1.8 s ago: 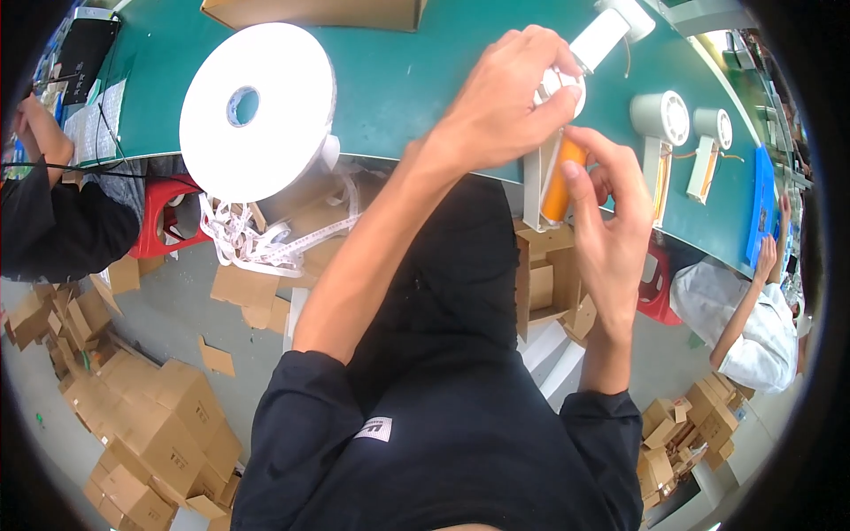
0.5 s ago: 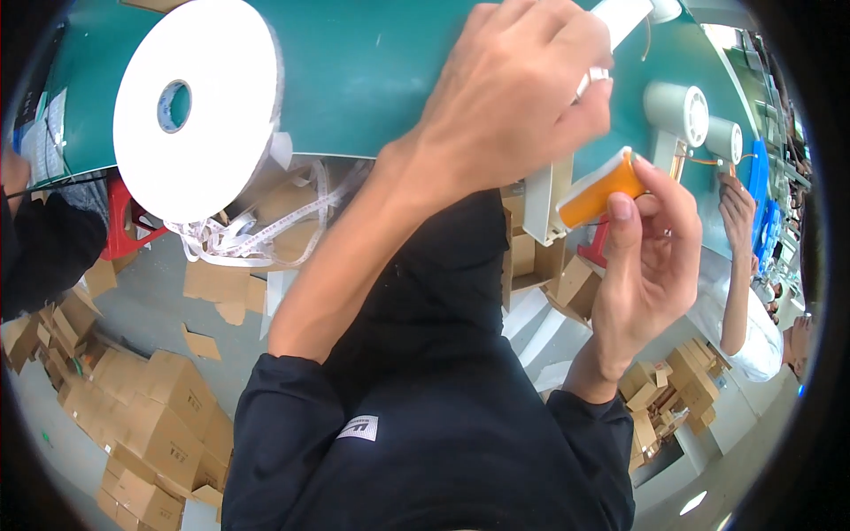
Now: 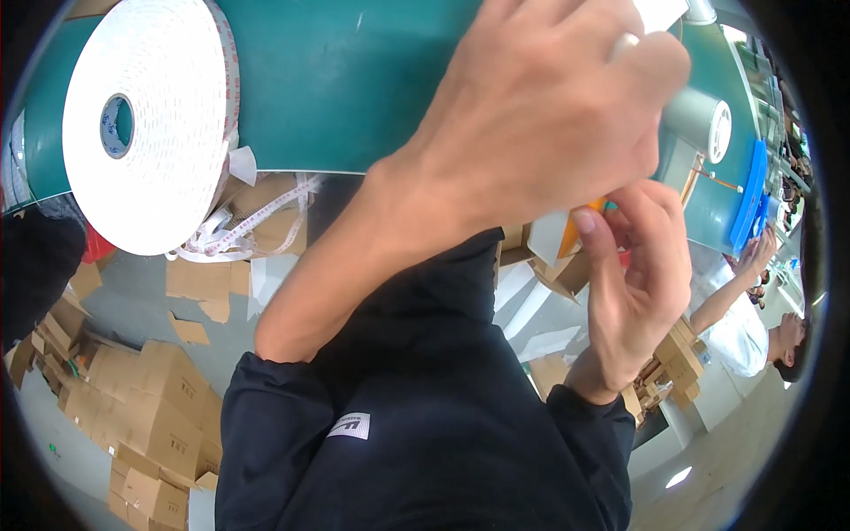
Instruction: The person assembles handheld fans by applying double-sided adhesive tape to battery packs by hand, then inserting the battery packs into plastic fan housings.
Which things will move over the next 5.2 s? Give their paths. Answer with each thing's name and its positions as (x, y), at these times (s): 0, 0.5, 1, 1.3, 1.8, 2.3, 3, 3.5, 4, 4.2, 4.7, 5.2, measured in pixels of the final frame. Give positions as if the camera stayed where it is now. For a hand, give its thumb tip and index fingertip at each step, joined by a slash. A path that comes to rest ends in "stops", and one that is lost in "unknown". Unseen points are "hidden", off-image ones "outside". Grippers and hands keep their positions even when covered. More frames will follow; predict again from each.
white plastic fan housing: (555, 223) (550, 221) (607, 195) (646, 230) (693, 311) (735, 202) (734, 140) (754, 160) stops
orange battery pack: (579, 226) (553, 232) (564, 228) (597, 291) (630, 352) (706, 213) (722, 159) (745, 182) stops
white fan with orange battery: (691, 149) (691, 149) (691, 149) (691, 149) (691, 149) (691, 149) (691, 149) (700, 138) (736, 158) stops
right hand: (577, 216)/(599, 185) (547, 262)/(571, 185) (526, 219)/(561, 134) (512, 252)/(587, 173) (538, 297)/(635, 257) (664, 199)/(716, 168) (696, 159)/(724, 138) (666, 143)/(688, 140) (686, 153)/(708, 157) (654, 164)/(676, 164) (640, 197)/(662, 195) unknown

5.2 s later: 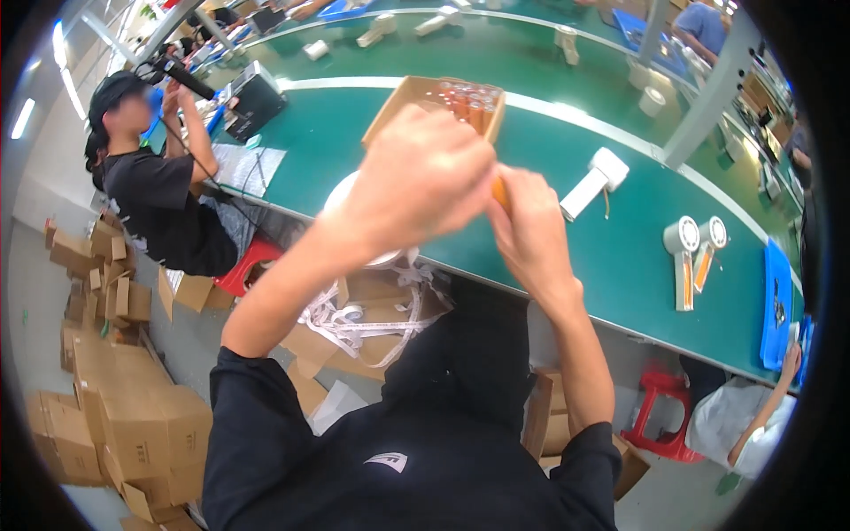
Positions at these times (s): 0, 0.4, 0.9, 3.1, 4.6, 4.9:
orange battery pack: (501, 194) (509, 327) (468, 308) (549, 300) (651, 283) (640, 285)
white double-sided tape roll: (355, 219) (372, 212) (387, 219) (454, 262) (371, 234) (355, 206)
left hand: (478, 176)/(470, 164) (362, 271)/(363, 213) (371, 285)/(378, 230) (480, 331)/(458, 273) (407, 291)/(365, 248) (382, 217)/(364, 192)
right hand: (482, 202)/(502, 170) (495, 329)/(496, 309) (463, 321)/(466, 303) (527, 300)/(546, 284) (645, 264)/(628, 271) (633, 273)/(621, 284)

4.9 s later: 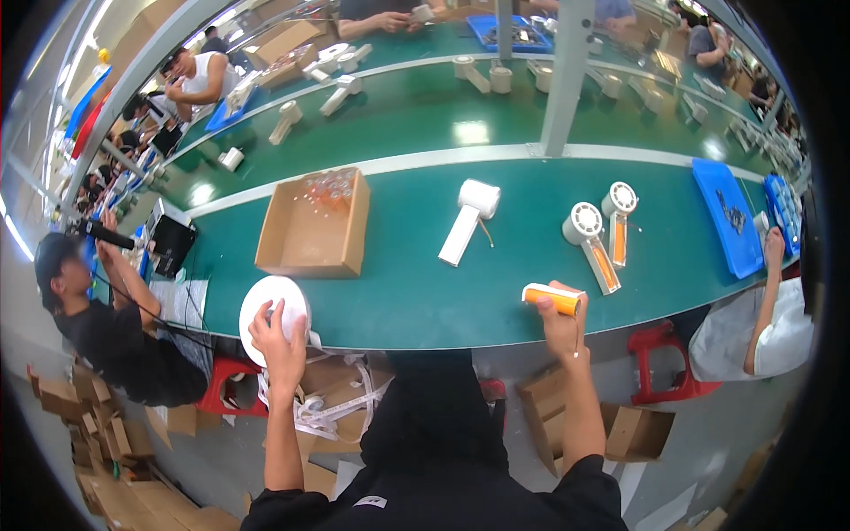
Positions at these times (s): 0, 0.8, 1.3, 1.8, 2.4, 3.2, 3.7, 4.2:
orange battery pack: (551, 299) (551, 303) (555, 296) (566, 281) (688, 275) (682, 276) (677, 272) (687, 266)
white plastic fan housing: (470, 73) (482, 73) (470, 89) (412, 244) (409, 259) (414, 279) stops
white plastic fan housing: (542, 77) (542, 77) (542, 77) (542, 77) (542, 77) (589, 97) (624, 124) (503, 290)
left hand: (301, 321)/(280, 304) (498, 103)/(489, 91) (494, 110)/(485, 106) (446, 302)/(430, 303) (466, 317)/(449, 305) (599, 125)/(599, 109) (616, 143)/(626, 135) (452, 306)/(466, 309)
right hand: (535, 293)/(534, 304) (527, 303)/(534, 303) (538, 290)/(540, 297) (561, 268)/(563, 284) (697, 266)/(681, 278) (683, 261)/(676, 281) (679, 258)/(672, 276) (692, 250)/(678, 265)

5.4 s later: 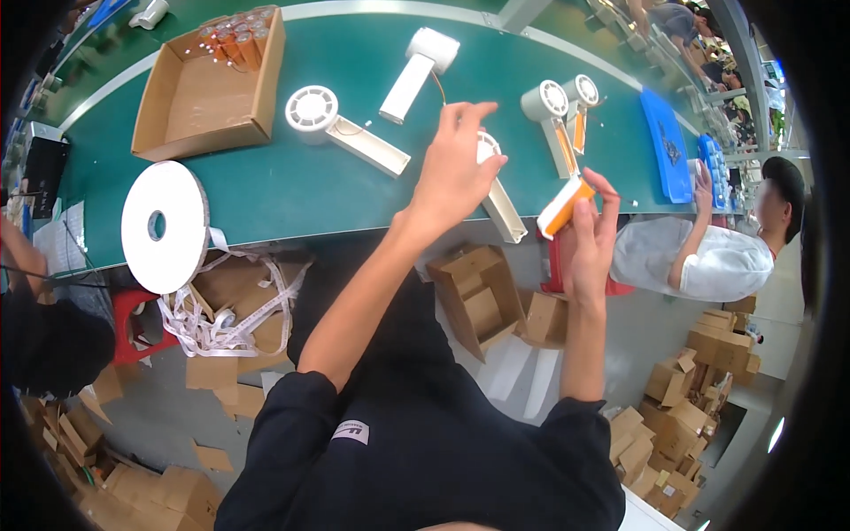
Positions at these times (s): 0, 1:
orange battery pack: (566, 207) (520, 190)
white plastic fan housing: (493, 186) (478, 166)
left hand: (499, 156)/(493, 110) (486, 133)/(483, 119)
right hand: (585, 199)/(587, 172) (514, 199)/(514, 165)

